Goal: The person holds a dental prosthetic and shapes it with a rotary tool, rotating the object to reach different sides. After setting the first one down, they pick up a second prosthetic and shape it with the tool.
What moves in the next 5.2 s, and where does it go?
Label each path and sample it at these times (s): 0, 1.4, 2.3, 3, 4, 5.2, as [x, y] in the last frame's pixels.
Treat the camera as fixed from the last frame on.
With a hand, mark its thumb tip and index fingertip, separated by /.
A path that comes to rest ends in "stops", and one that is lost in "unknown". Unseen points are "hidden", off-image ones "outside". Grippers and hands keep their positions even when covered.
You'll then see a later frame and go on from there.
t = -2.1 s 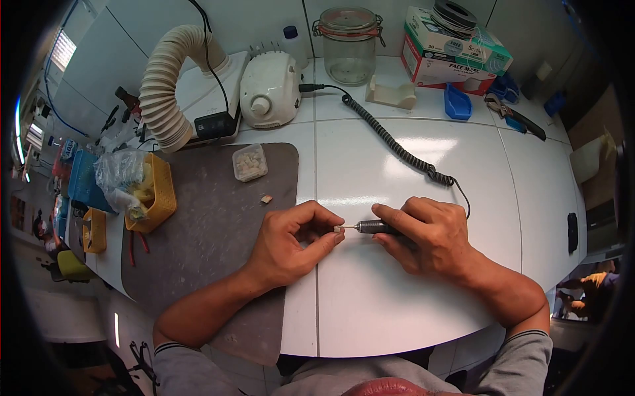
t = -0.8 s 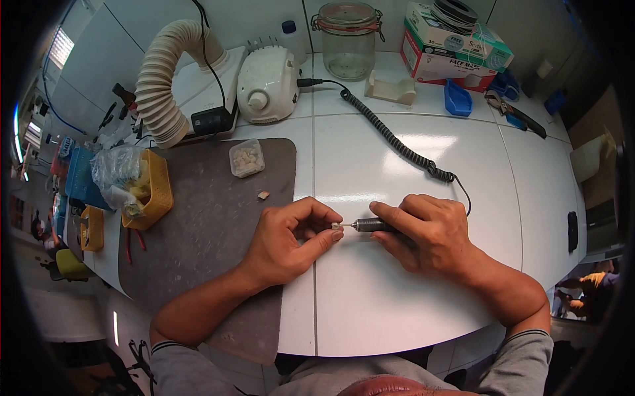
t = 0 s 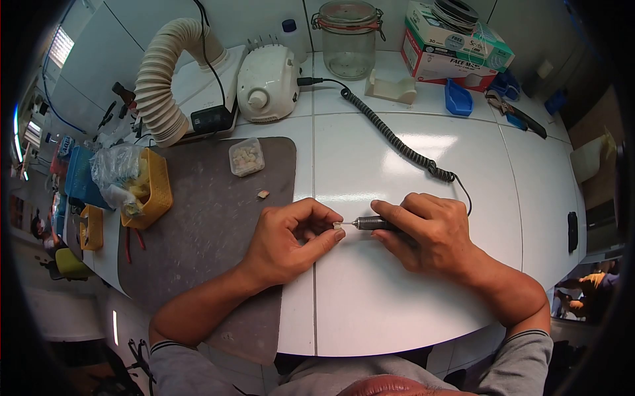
dark grey corded rotary handpiece: [380, 223] [378, 225] [380, 225] [387, 219] [378, 271] [379, 222]
left hand: [339, 236]/[335, 224] [338, 239]/[336, 226] [337, 237]/[337, 224] [338, 237]/[338, 224] [335, 244]/[338, 238] [336, 235]/[338, 219]
right hand: [381, 234]/[378, 207] [375, 238]/[378, 212] [378, 236]/[378, 208] [380, 231]/[380, 203] [383, 273]/[348, 230] [382, 234]/[382, 212]

